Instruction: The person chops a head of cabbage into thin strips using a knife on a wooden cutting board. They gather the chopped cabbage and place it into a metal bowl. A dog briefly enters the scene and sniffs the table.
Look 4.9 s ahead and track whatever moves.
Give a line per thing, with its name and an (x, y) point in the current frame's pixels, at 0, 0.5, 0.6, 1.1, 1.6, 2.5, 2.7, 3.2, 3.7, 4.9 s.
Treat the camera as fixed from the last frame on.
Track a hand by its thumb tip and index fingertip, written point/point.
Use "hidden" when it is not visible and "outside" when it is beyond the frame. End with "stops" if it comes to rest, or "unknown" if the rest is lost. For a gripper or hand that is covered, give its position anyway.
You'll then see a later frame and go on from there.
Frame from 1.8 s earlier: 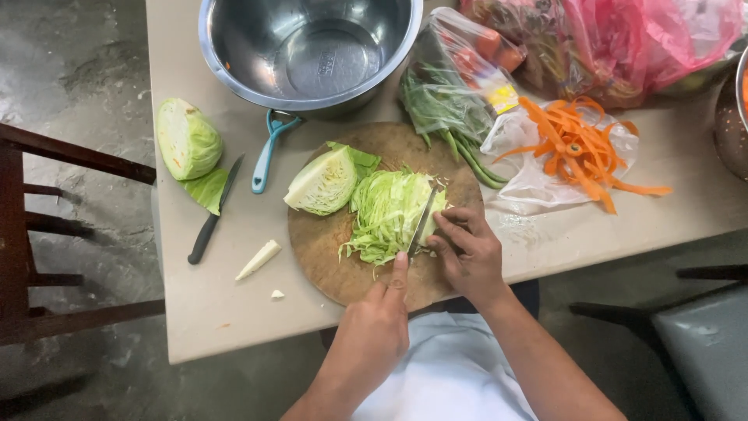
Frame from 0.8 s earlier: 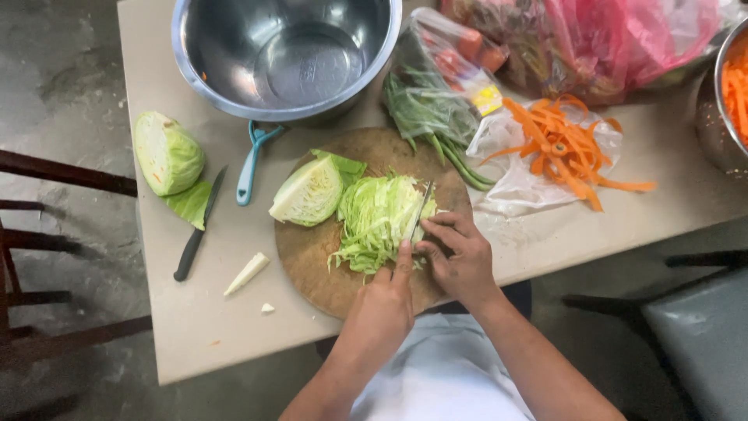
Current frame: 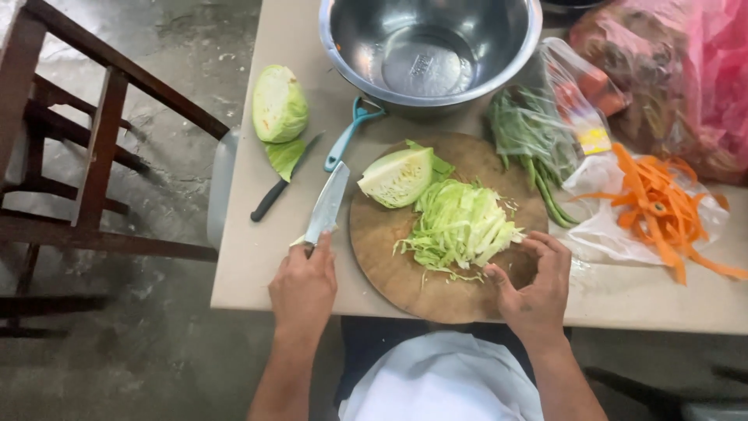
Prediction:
pile of shredded cabbage: (459, 225) (462, 222) (465, 216) (480, 218) (482, 212) (476, 215) (473, 215) (474, 203) outside (435, 60)
left hand: (331, 258)/(326, 234) (422, 241)/(406, 223) (459, 233)/(432, 206) (499, 217)/(459, 182) (508, 223)/(458, 184) (493, 232)/(450, 191) (490, 232)/(450, 190) (500, 223)/(474, 193) outside (490, 263)/(465, 205)
right hand: (486, 268)/(524, 242) (459, 253)/(523, 215) (457, 249)/(522, 213) (452, 271)/(521, 220) (451, 268)/(516, 221) (466, 277)/(517, 225) (475, 273)/(506, 220) (519, 237)/(505, 208) outside (500, 233)/(510, 193)

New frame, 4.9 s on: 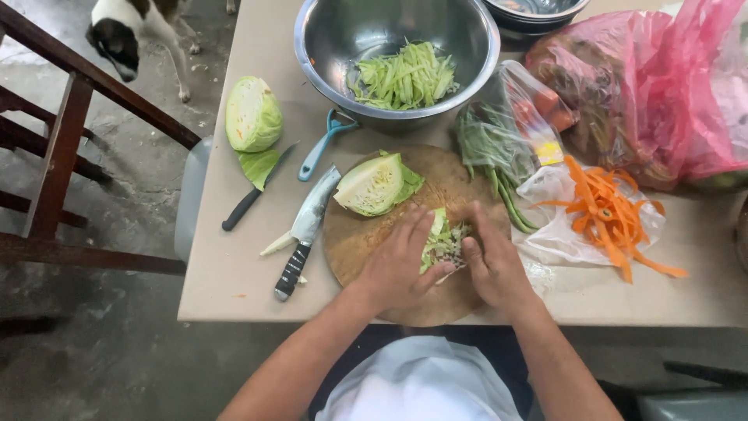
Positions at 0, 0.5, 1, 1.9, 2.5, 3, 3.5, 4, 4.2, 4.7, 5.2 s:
large kitchen knife with black striped handle: (306, 229) (306, 229) (306, 229) (306, 229) (306, 229) (306, 229) (306, 229) (310, 212) (311, 206) (311, 207) (381, 237)
quarter wedge of cabbage: (373, 185) (373, 185) (373, 185) (373, 185) (373, 185) (373, 185) (378, 175) (444, 216) (463, 238) (471, 250) (471, 237)
handful of small cabbage scraps: (442, 243) (446, 249) (462, 229) hidden hidden hidden hidden hidden hidden hidden hidden
left hand: (456, 268)/(432, 215) (447, 298)/(440, 229) (473, 252)/(473, 232) (441, 234)/(439, 232) (418, 21)/(402, 47) (380, 133)/(360, 126) (362, 190)/(363, 165) (340, 195)/(328, 188) (318, 244)/(303, 235) (305, 252)/(301, 236) (366, 273)/(373, 257)
right hand: (466, 241)/(474, 202) (479, 263)/(496, 220) (485, 270)/(508, 238) (492, 267)/(505, 241) (422, 261)/(449, 221) (401, 181)/(412, 139) (395, 204)/(377, 150) (459, 213)/(449, 205) (483, 237)/(476, 232) (497, 253)/(483, 220) (476, 242)/(479, 212)

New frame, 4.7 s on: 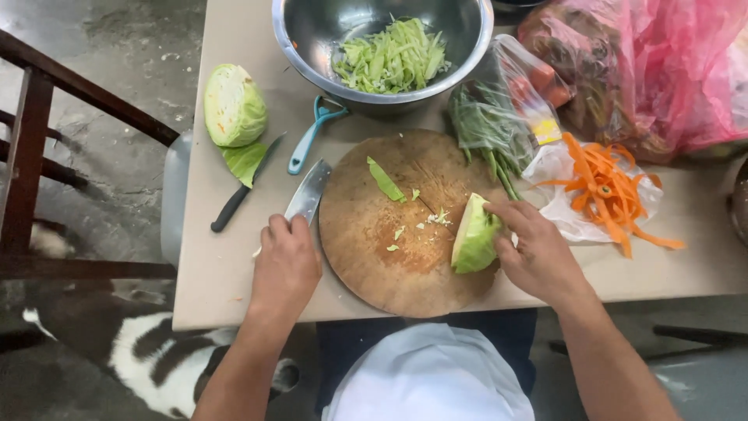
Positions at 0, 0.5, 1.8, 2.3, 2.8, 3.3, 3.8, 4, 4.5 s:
large kitchen knife with black striped handle: (305, 201) (382, 228) (420, 246) (428, 239) (432, 238) (436, 238) (435, 250) (433, 251) (434, 261)
quarter wedge of cabbage: (475, 235) (474, 221) (446, 223) (445, 215) (445, 215) (445, 216) (446, 218) (447, 215) (468, 231)
left hand: (303, 248)/(297, 232) (369, 267)/(375, 249) (377, 293)/(401, 247) (387, 288)/(410, 242) (384, 287)/(417, 241) (377, 296)/(420, 246) (379, 307)/(419, 257) (376, 302)/(418, 256) (406, 319)/(417, 278)
right hand: (501, 237)/(485, 204) (479, 227)/(479, 195) (441, 181)/(426, 192) (457, 175)/(434, 183) (456, 179)/(436, 186) (461, 179)/(440, 186) (463, 186)/(441, 187) (465, 181)/(447, 183) (475, 218)/(484, 190)

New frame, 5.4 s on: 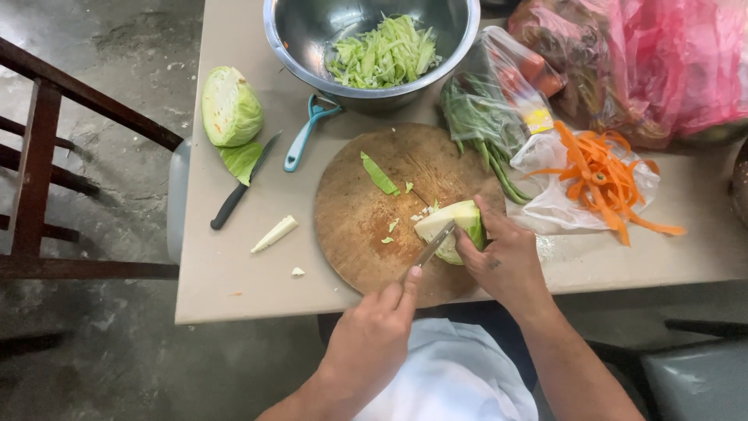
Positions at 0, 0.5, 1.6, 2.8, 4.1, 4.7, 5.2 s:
large kitchen knife with black striped handle: (430, 248) (414, 253) hidden (397, 219) (415, 206) (410, 219) (424, 202)
quarter wedge of cabbage: (453, 229) (450, 228) (454, 219) (418, 226) (421, 221) stops
left hand: (391, 317)/(414, 270) (378, 318)/(399, 266) (327, 219)/(333, 151) (378, 292)/(381, 238) (383, 271)/(403, 220) (368, 304)/(393, 242) (397, 257)/(412, 213)
right hand: (457, 230)/(475, 197) (455, 235)/(471, 198) (459, 231)/(477, 189) (417, 236)/(418, 210) (418, 231)/(417, 212) stops

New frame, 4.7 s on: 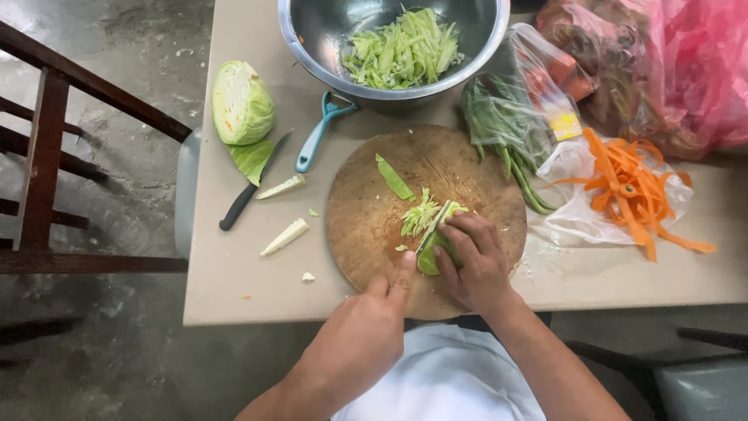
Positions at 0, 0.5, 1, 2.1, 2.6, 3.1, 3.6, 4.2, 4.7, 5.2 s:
large kitchen knife with black striped handle: (428, 232) (442, 213) (412, 225) (426, 229) (419, 220) (427, 229) (421, 210) (438, 216) (444, 200) (433, 224)
quarter wedge of cabbage: (439, 239) (444, 237) (439, 234) (445, 229) (443, 230) (442, 229) (445, 229) (449, 225) (448, 231) (446, 230)
left hand: (382, 320)/(409, 255) (413, 270)/(429, 224) (384, 299)/(397, 245) (389, 310)/(406, 254) (397, 278)/(404, 233) (386, 314)/(407, 257) (399, 275)/(407, 227) (402, 279)/(425, 230) (418, 254)/(430, 213) (384, 297)/(414, 244)
right hand: (437, 246)/(441, 228) (437, 244)/(439, 230) (430, 253)/(437, 223) (440, 249)/(440, 219) (443, 249)/(444, 218) (439, 248)/(443, 215) (444, 251)/(446, 218) (448, 248)/(447, 217) (446, 252)/(443, 216) (447, 248)/(449, 215)

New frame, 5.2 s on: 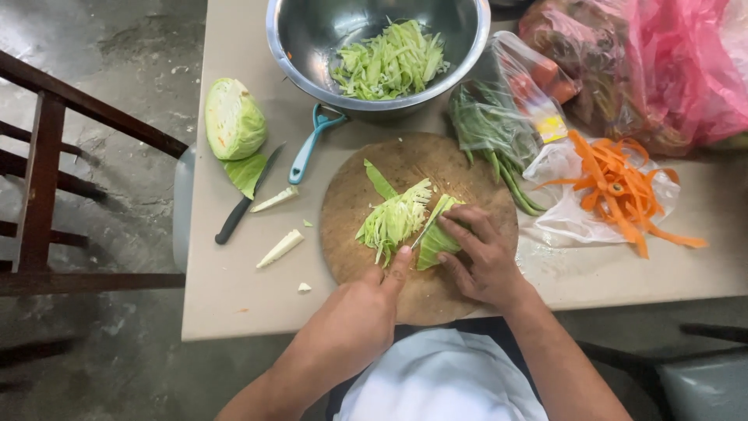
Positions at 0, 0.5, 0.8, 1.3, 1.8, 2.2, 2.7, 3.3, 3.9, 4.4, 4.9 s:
large kitchen knife with black striped handle: (424, 229) (443, 204) (424, 213) (419, 239) (411, 219) (425, 233) (432, 217) (425, 239) (421, 215) (438, 215) (439, 211)
quarter wedge of cabbage: (437, 235) (446, 226) (440, 234) (435, 232) (436, 233) (439, 229) (442, 230) (442, 226) (441, 225) (448, 215) (448, 218)
left hand: (378, 303)/(406, 249) (411, 267)/(429, 218) (402, 266)/(406, 227) (382, 324)/(403, 262) (393, 285)/(397, 233) (389, 314)/(409, 256) (406, 279)/(418, 232) (385, 323)/(411, 260) (404, 285)/(406, 236) (418, 292)/(426, 238) (421, 274)/(425, 230)

